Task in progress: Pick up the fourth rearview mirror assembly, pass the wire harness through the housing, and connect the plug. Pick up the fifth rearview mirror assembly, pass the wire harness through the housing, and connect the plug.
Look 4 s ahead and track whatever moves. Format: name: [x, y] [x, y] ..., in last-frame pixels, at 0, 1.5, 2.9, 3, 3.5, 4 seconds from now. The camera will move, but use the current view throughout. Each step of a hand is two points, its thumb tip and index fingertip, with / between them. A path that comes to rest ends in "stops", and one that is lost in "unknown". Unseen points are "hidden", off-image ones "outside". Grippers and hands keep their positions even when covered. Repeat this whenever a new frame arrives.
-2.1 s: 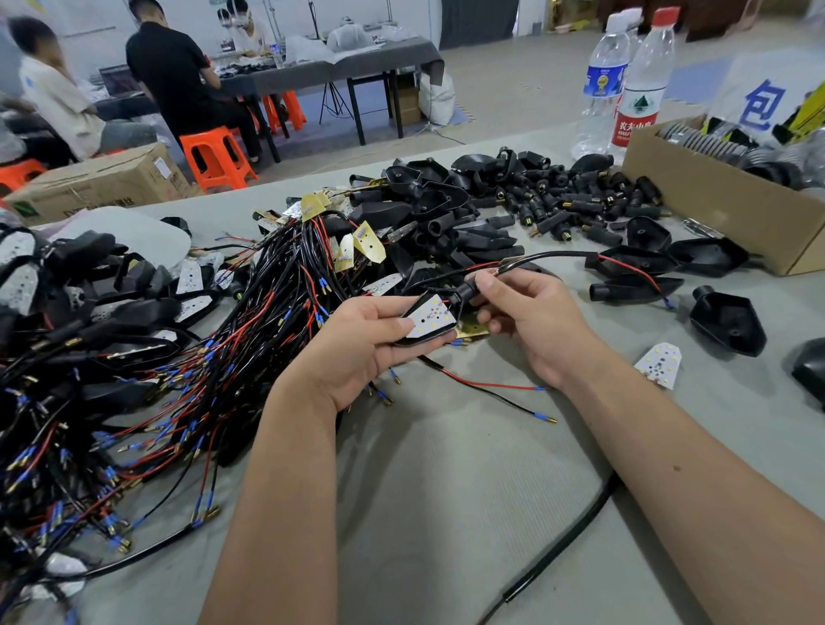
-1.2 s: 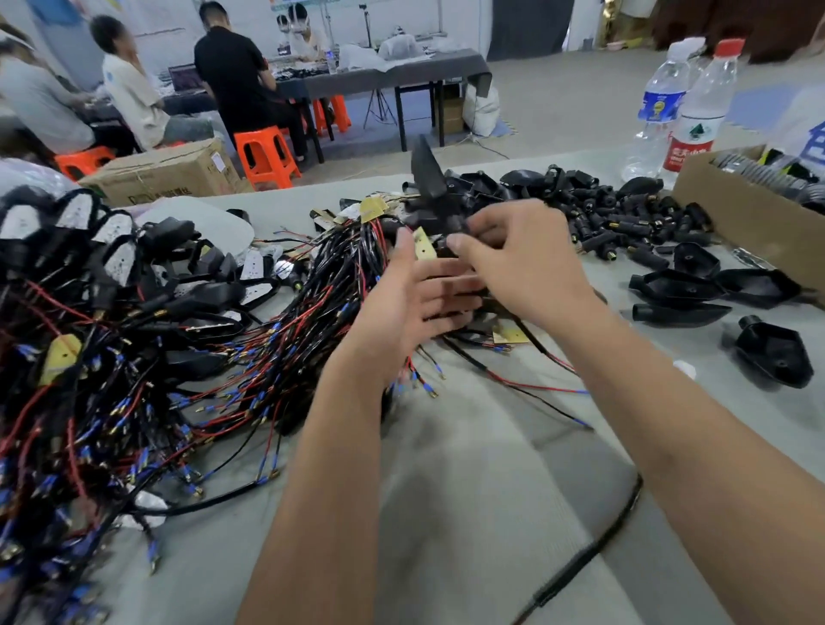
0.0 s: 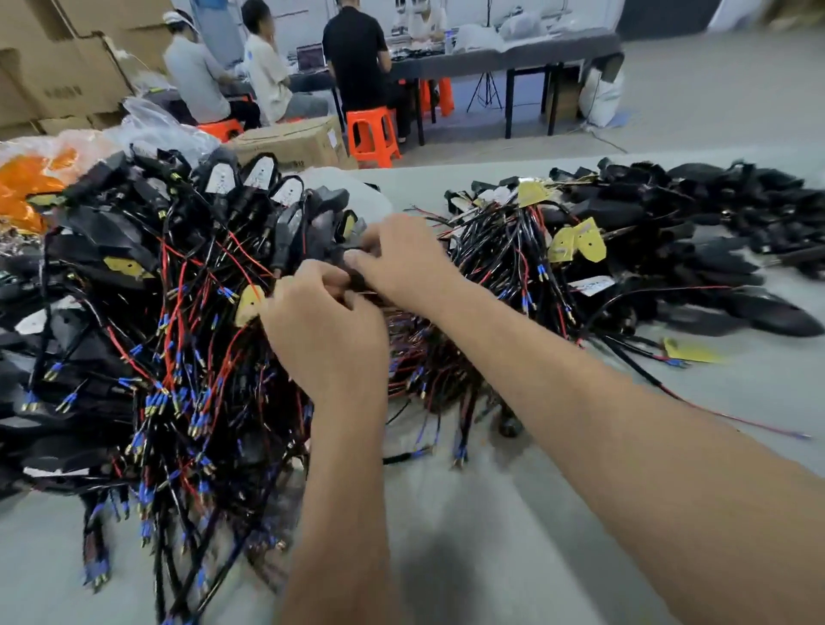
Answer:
black mirror housing: hidden [622, 285] [692, 292] [694, 297] [641, 306] [666, 300]
wire harness with LED board: hidden hidden outside [811, 223] [765, 266] [808, 255]
left hand: [343, 296]/[347, 281] [613, 286]/[617, 280] [676, 279]/[678, 299] [682, 290]/[686, 308] [623, 306]/[636, 305] [648, 341]/[671, 306]
right hand: [351, 252]/[371, 267] [699, 292]/[677, 261] outside [804, 220]/[739, 262] [735, 289]/[737, 297] [708, 307]/[723, 297]

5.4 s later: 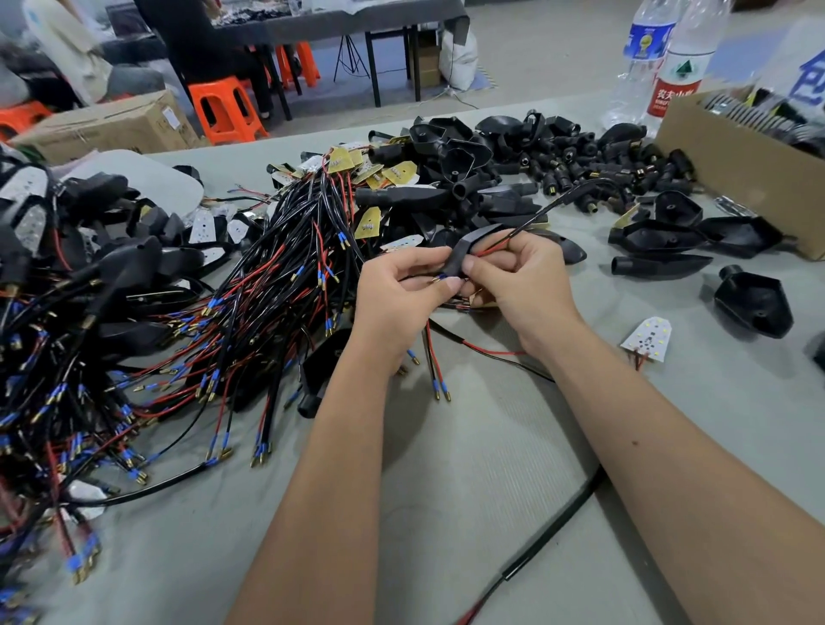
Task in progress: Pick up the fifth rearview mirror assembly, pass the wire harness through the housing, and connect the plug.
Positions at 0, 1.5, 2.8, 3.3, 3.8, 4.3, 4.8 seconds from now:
black mirror housing: [472, 246] [523, 242] [477, 237] [495, 226] [542, 233] [549, 261] [549, 261]
wire harness with LED board: [557, 202] [474, 308] [447, 339] [431, 352] [432, 318] [409, 302] [406, 286]
left hand: [453, 284]/[447, 256] [480, 313]/[469, 325] [454, 251]/[459, 249] [447, 250]/[450, 270] [370, 311]/[370, 315] [343, 283]/[352, 286] [327, 279]/[343, 277]
right hand: [466, 260]/[470, 256] [525, 217]/[504, 235] [487, 217]/[460, 246] [486, 235]/[480, 243] [538, 231]/[546, 252] [388, 314]/[395, 296] [417, 289]/[426, 286]

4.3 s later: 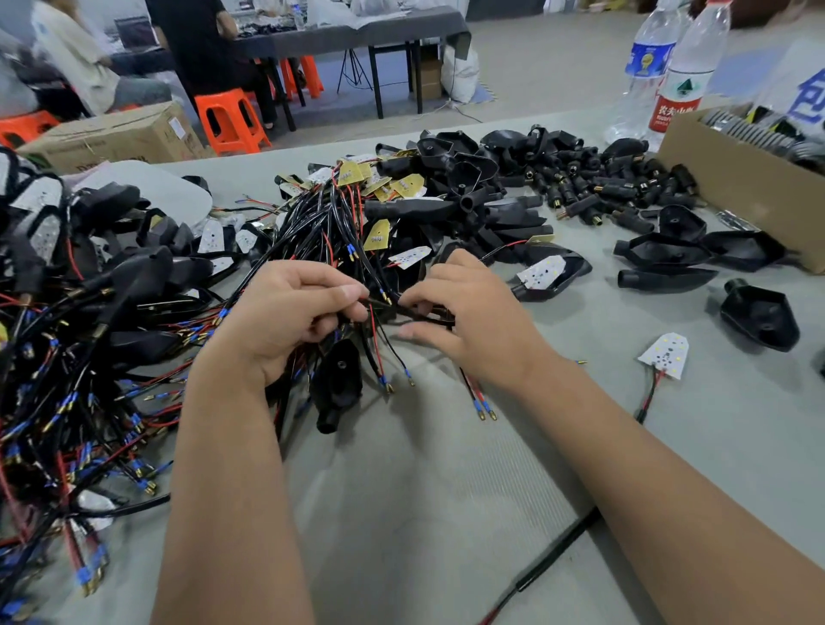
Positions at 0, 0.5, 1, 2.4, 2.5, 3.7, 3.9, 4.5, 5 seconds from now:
black mirror housing: [552, 276] [552, 276] [552, 276] [570, 356] [572, 389] [466, 337] [467, 324] [461, 301] [448, 299]
wire harness with LED board: [419, 313] [415, 297] [424, 291] [442, 263] [448, 306] [536, 242] [551, 240] [569, 238] [577, 241]
left hand: [353, 294]/[362, 297] [337, 289]/[353, 288] [350, 285]/[366, 283] [549, 237]/[529, 258] [571, 265]/[544, 287] [480, 313]/[458, 291] [463, 321]/[452, 291] [416, 256]/[467, 288] [430, 288]/[450, 295]
right hand: [398, 325]/[405, 306] [426, 300]/[435, 297] [439, 292]/[448, 291] [592, 223]/[582, 206] [598, 224]/[591, 206] [511, 242]/[503, 264] [508, 245]/[502, 261] [513, 246]/[509, 253] [505, 250]/[502, 256]

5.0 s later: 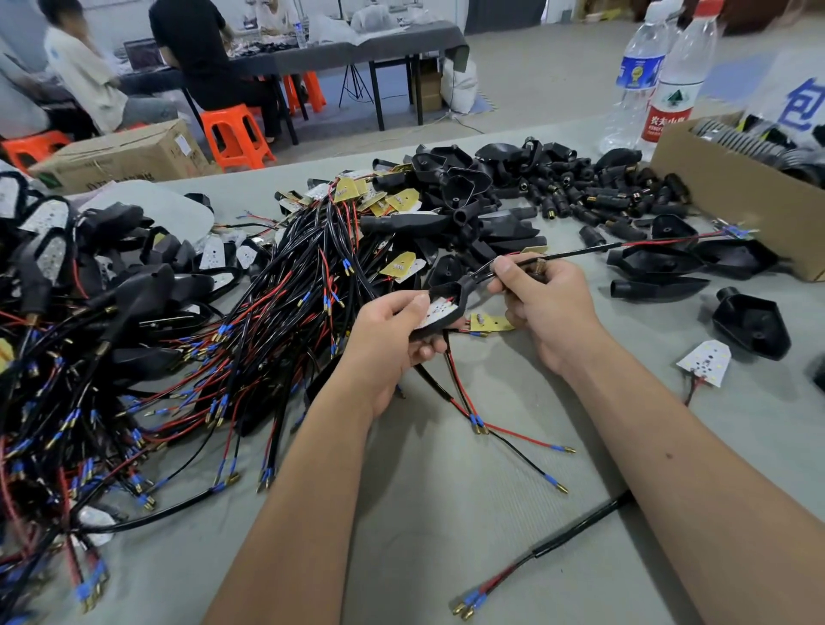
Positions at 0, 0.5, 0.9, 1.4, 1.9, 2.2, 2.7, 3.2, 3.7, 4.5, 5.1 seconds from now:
black mirror housing: [441, 312] [430, 314] [427, 314] [425, 354] [420, 403] [408, 440] [388, 508] [389, 509] [382, 501] stops
wire harness with LED board: [567, 253] [528, 254] [525, 254] [508, 266] [474, 221] [471, 278] [468, 287] [464, 286] [451, 300] [443, 302] [442, 301]
black cylindrical stem plug: [534, 269] [569, 273] [553, 272] [515, 291] [470, 315] hidden hidden hidden [517, 286] [504, 274] [496, 276]
left hand: [424, 301]/[444, 308] [425, 308]/[441, 304] [424, 309]/[436, 297] [436, 320]/[437, 326] [479, 219]/[493, 221] [467, 291]/[469, 311] [448, 284]/[463, 296] [431, 270]/[447, 279] [458, 291]/[434, 295] [458, 305]/[458, 295] [461, 298]/[454, 286]
right hand: [498, 263]/[495, 268] [582, 236]/[556, 251] [558, 233]/[544, 255] [495, 263]/[491, 279] [434, 327]/[462, 341] [494, 251]/[485, 274] [475, 269]/[481, 294] [473, 276]/[477, 283] [506, 256]/[487, 260] [513, 236]/[486, 261] [502, 242]/[484, 264]

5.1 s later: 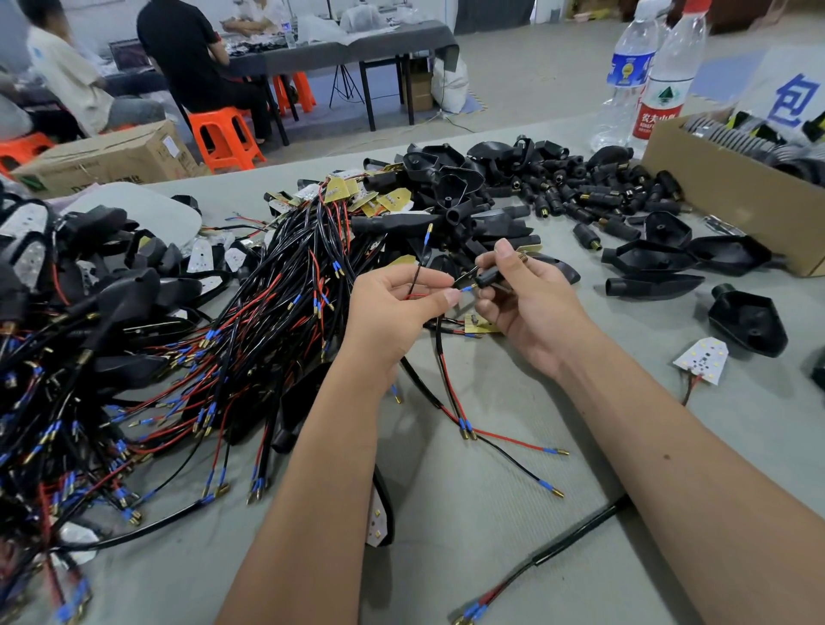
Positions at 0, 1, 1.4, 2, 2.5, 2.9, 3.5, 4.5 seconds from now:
wire harness with LED board: [436, 303] [439, 305] [443, 304] [439, 311] [451, 305] [439, 314] [429, 354] [454, 317]
black cylindrical stem plug: [490, 276] [479, 281] [476, 278] [463, 284] [487, 268] [471, 281] stops
left hand: [455, 299]/[447, 286] [460, 298]/[450, 285] [443, 293]/[441, 289] [441, 296]/[432, 293] [437, 295]/[442, 295] [438, 285]/[435, 276] [411, 285]/[422, 280] [440, 307]/[448, 318]
right hand: [495, 241]/[478, 264] [481, 251]/[467, 272] [478, 255]/[462, 271] [464, 270]/[455, 276] [483, 258]/[477, 259] [467, 269]/[465, 274] [467, 268]/[467, 276] [476, 256]/[468, 277]

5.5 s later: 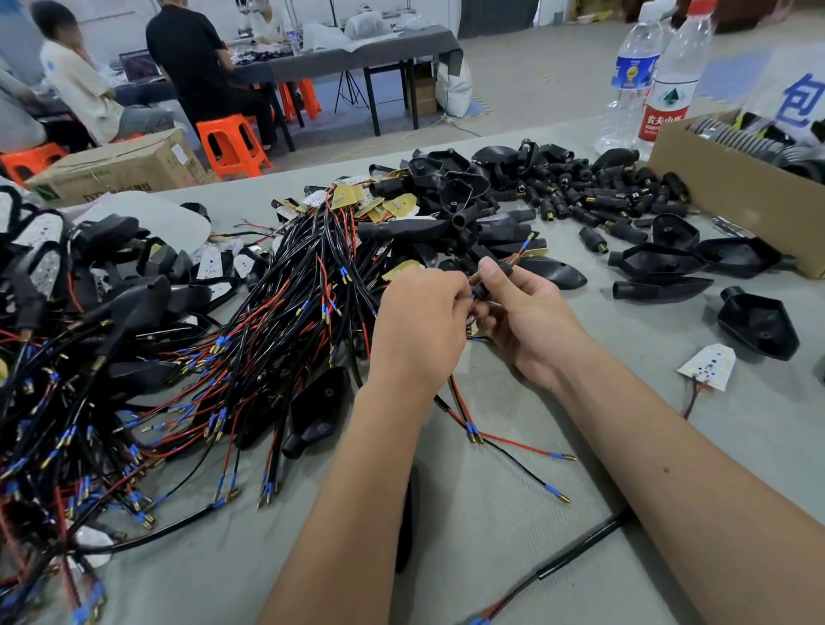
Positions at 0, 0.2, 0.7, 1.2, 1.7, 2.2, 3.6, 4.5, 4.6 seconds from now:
black mirror housing: [407, 522] [411, 519] [410, 494] [415, 498] [414, 498] [417, 502] [406, 500] [403, 498] [402, 494]
left hand: [462, 292]/[462, 307] [466, 293]/[459, 295] [454, 295]/[462, 302] [467, 296]/[473, 299] [462, 290]/[470, 296] [457, 290]/[462, 298] [488, 304]/[479, 304] [470, 313]/[463, 295] [458, 308]/[457, 292]
right hand: [478, 263]/[475, 279] [478, 263]/[475, 279] [484, 260]/[477, 275] [490, 258]/[480, 271] [488, 257]/[477, 273] [488, 254]/[475, 274] [539, 233]/[498, 264] [521, 238]/[480, 261] [526, 239]/[490, 258]

